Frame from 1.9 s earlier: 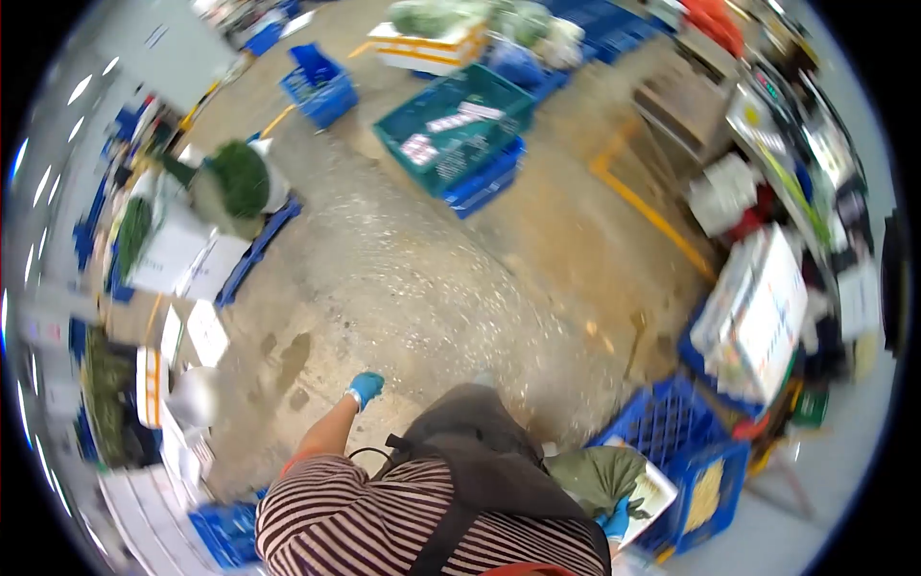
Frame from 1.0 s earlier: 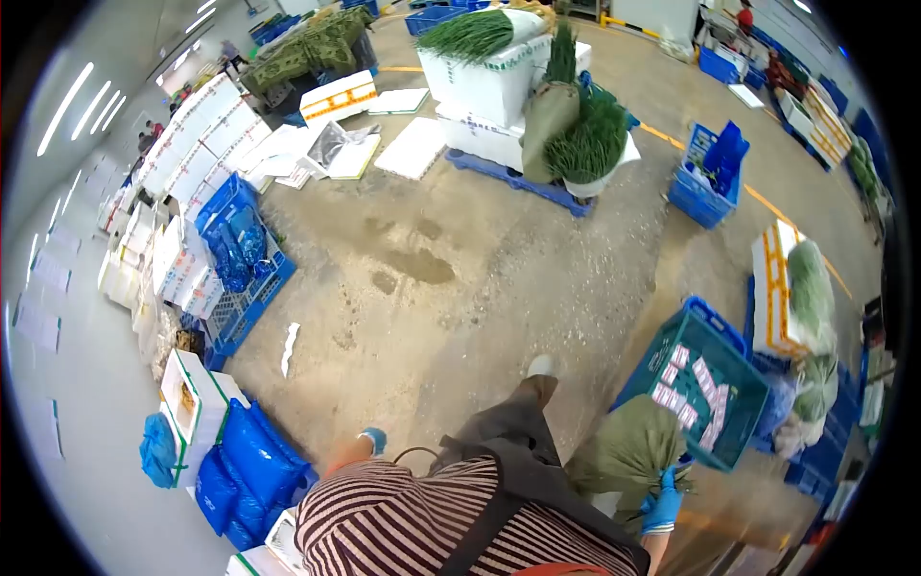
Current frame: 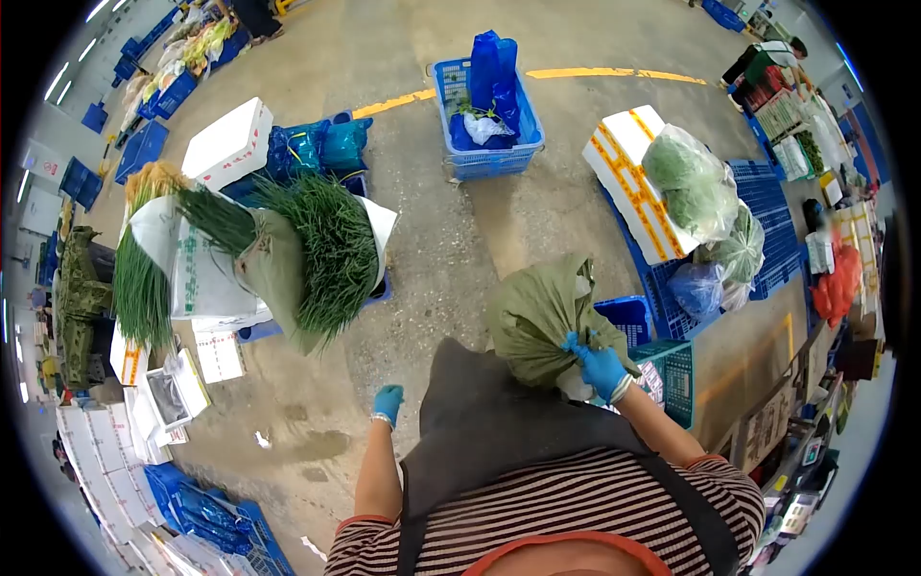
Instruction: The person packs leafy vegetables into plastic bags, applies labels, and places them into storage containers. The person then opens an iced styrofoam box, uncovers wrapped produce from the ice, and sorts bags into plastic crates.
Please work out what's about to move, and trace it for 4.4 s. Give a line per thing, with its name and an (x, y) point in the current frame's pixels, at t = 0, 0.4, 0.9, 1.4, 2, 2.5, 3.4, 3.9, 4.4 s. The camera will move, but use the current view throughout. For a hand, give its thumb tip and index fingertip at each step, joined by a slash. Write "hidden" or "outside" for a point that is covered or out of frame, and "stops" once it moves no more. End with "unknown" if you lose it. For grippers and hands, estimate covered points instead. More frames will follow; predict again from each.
olive green woven sack: (547, 320) (530, 161) (536, 88) (542, 105) (532, 109) (546, 99) (553, 110) (571, 116) (569, 59)
blue plastic bag with white logo: (479, 141) (479, 141) (479, 141) (483, 135) (491, 98) (500, 26) (524, 76) (534, 72) (500, 37)
left hand: (401, 388)/(404, 388) (365, 296)/(365, 298) (446, 105)/(445, 110) (473, 132)/(475, 131) (486, 86)/(487, 88) (474, 6)/(476, 11) (570, 93)/(571, 86) (557, 84)/(554, 83) (484, 21)/(487, 7)
right hand: (570, 347)/(568, 341) (557, 168)/(556, 176) (565, 87)/(562, 96) (562, 93)/(572, 94) (557, 98)/(557, 104) (569, 92)/(568, 99) (557, 107)/(556, 107) (572, 114)/(572, 113) (575, 58)/(573, 59)

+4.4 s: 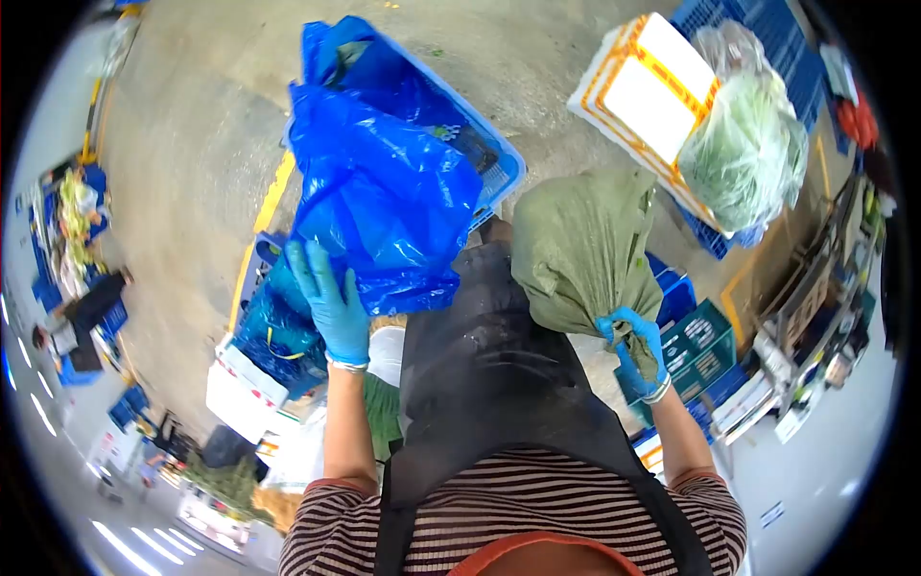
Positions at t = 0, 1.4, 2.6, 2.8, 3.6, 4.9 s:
olive green woven sack: (586, 252) (466, 305) (460, 217) (460, 215) (486, 188) (498, 178)
blue plastic bag with white logo: (381, 202) (392, 230) (407, 173) (403, 172) (414, 202) (438, 170)
left hand: (343, 271)/(309, 245) (428, 280)/(427, 265) (408, 178)/(405, 175) (422, 176)/(422, 168) (455, 239)/(448, 230) (478, 211)/(477, 208)
right hand: (610, 331)/(606, 327) (505, 330)/(495, 328) (467, 277)/(458, 280) (462, 272)/(451, 272) (462, 206)/(455, 209) (495, 134)/(499, 127)

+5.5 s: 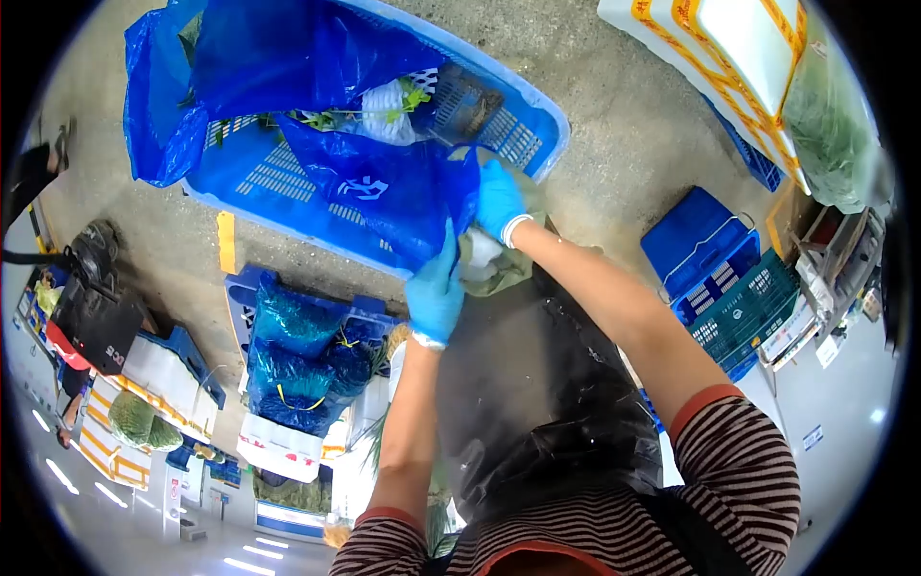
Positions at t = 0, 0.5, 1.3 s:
olive green woven sack: (501, 238) (475, 238) hidden
blue plastic bag with white logo: (399, 187) (384, 196) (363, 222)
left hand: (449, 266)/(452, 233) (411, 303)/(411, 283) (328, 295)/(333, 281)
right hand: (468, 191)/(464, 176) (479, 168)/(471, 163) (449, 194)/(449, 189)

